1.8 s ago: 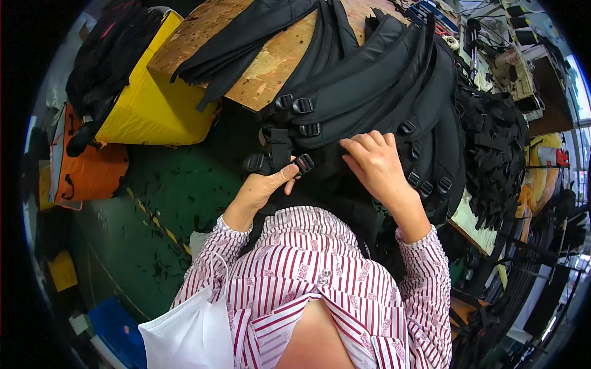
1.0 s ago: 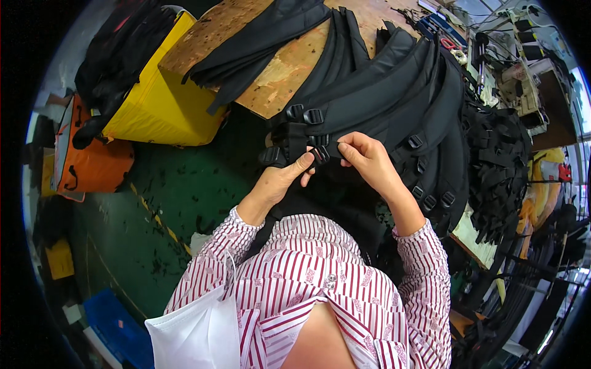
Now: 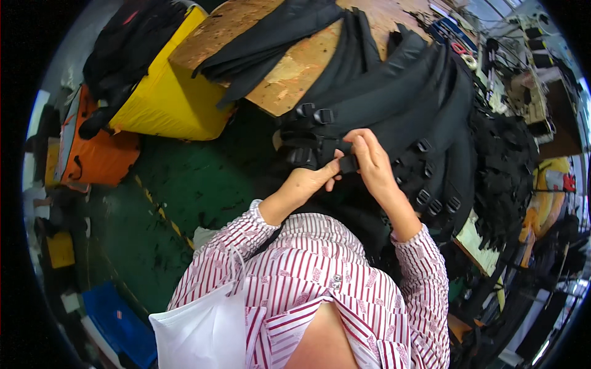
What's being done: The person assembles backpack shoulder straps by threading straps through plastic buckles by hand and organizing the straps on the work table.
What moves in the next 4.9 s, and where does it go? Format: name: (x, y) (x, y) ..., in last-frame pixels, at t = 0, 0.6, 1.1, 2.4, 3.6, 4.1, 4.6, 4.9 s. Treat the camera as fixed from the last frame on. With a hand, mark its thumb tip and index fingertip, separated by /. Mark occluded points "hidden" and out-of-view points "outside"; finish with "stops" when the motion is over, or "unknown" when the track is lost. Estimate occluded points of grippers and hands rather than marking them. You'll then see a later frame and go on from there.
stack of black plastic buckles: (300, 157) (313, 153) (309, 156) (310, 156) (324, 156) (320, 169) (320, 162) (329, 144)
black plastic buckle: (347, 163) (358, 159) (352, 161) (357, 164) (364, 160) (360, 163) (364, 158) (353, 151)
black webbing strap: (328, 150) (334, 150) (335, 149) (337, 151) (346, 156) (340, 161) (343, 159) hidden
black padded shoulder strap: (411, 120) (416, 125) (417, 123) (416, 123) (416, 127) (418, 126) (429, 117) (428, 113)
left hand: (338, 157)/(342, 155) (351, 154)/(350, 155) (349, 155)/(348, 156) (350, 159)/(354, 155) (363, 160)/(360, 148) (356, 173)/(354, 154) (360, 168)/(359, 147) (369, 156)/(365, 158)
right hand: (355, 138)/(349, 140) (376, 155)/(375, 151) (365, 166)/(369, 158) (373, 182)/(374, 176) (383, 176)/(387, 180) (402, 151)/(408, 139) (389, 118)/(395, 114) (392, 93)/(397, 96)

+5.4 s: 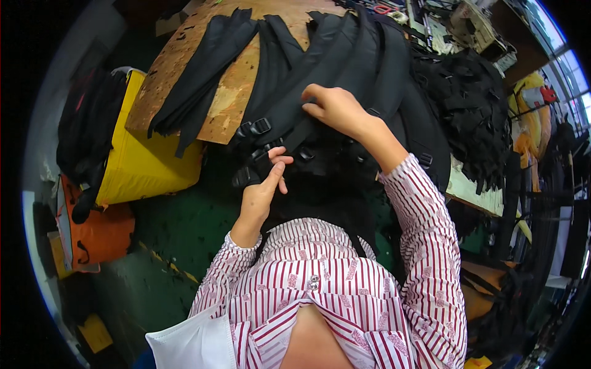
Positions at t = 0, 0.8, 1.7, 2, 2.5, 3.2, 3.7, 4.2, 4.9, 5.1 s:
stack of black plastic buckles: (246, 177) (256, 168) (239, 173) (184, 186) (197, 185) (232, 179) (231, 180) (224, 187) (200, 171) (191, 173)
black plastic buckle: hidden hidden hidden hidden hidden (261, 164) (265, 168) (256, 171) (217, 159) (209, 159)
black webbing strap: hidden (291, 158) (295, 126) (305, 98) (273, 111) (211, 159) (241, 161) (234, 168) (243, 176) (242, 177)
black padded shoulder strap: (346, 88) (333, 96) stops
left hand: (280, 159)/(282, 148) (279, 159)/(283, 147) (260, 166)/(266, 157) (193, 172)/(194, 164) (215, 171)/(220, 162) (247, 162)/(260, 153) (249, 168)/(259, 155) (251, 172)/(261, 160) (204, 159)/(223, 149) (195, 160)/(212, 150)
right hand: (306, 105)/(308, 96) (299, 137)/(300, 133) (332, 60)/(327, 59) (384, 46)/(380, 47) (297, 58)/(288, 59) (267, 165)/(266, 150) (271, 170)/(275, 171) (269, 168)/(271, 178) (265, 183)/(273, 189) (273, 188)/(281, 194)

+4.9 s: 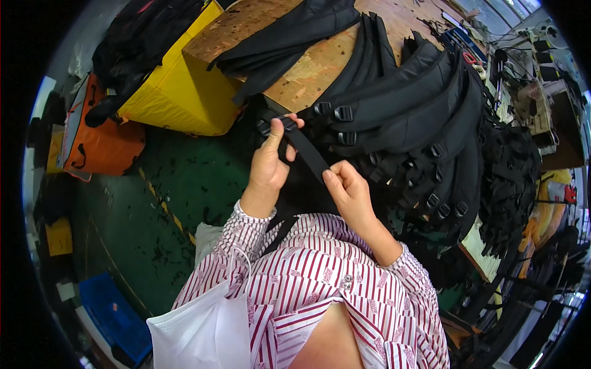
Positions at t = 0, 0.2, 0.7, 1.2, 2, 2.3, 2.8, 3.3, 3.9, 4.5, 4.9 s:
stack of black plastic buckles: (264, 127) (253, 125) (248, 122) (272, 152) (278, 154) (268, 136) (292, 166) (290, 160) (306, 141) (314, 138) (314, 139)
black plastic buckle: (288, 124) (279, 120) (272, 116) (298, 152) (302, 152) (343, 149) (326, 181) (331, 171) (351, 143) (362, 141) (364, 146)
black webbing strap: (307, 152) (306, 153) (306, 154) (287, 131) (298, 128) (322, 133) (315, 152) (312, 142) (324, 132) (329, 131) (330, 131)
left hand: (276, 118)/(297, 117) (265, 114)/(284, 112) (257, 111)/(277, 105) (322, 151)/(325, 133) (325, 154)/(330, 139) (289, 134)/(296, 128) (326, 180)/(335, 168) (321, 163)/(321, 160) (341, 137)/(344, 138) (352, 135)/(356, 138) (354, 135)/(358, 137)
right hand: (326, 169)/(330, 178) (330, 177)/(333, 185) (341, 186)/(346, 192) (330, 148)/(325, 148) (327, 158)/(326, 155) (349, 151)/(349, 154) (337, 180)/(344, 178) (378, 149)/(378, 133) (375, 129)/(374, 132) (370, 130)/(368, 138) (370, 127)/(366, 138)

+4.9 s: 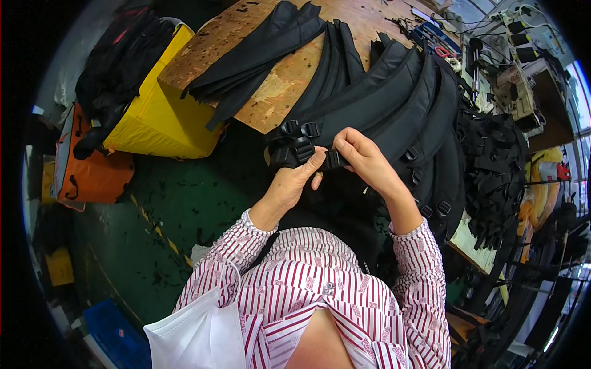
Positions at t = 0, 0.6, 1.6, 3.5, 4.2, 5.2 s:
stack of black plastic buckles: (284, 157) (285, 157) (289, 159) (288, 170) (286, 171) (296, 182)
black plastic buckle: (332, 159) (328, 159) (335, 164) (334, 164) (331, 164) (333, 172)
left hand: (321, 149)/(327, 150) (319, 149)/(325, 152) (330, 157)/(329, 158) (330, 162)/(330, 163) (327, 164)/(327, 162) (338, 177)/(332, 168)
right hand: (336, 139)/(335, 150) (333, 156)/(332, 148) (346, 161)/(350, 155) (338, 166)/(343, 159) (338, 168)/(337, 155) (334, 164)/(340, 167)

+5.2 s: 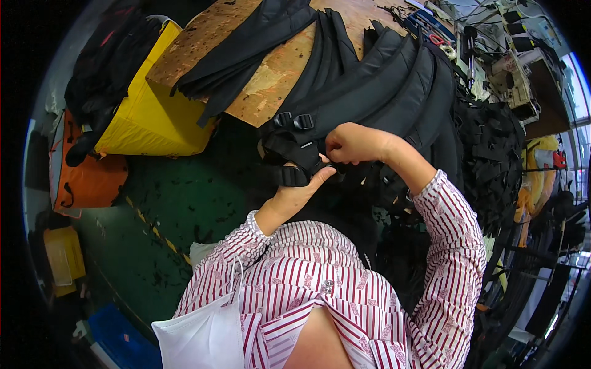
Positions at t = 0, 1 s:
right hand: (329, 156)/(335, 159) (336, 167)/(340, 155)

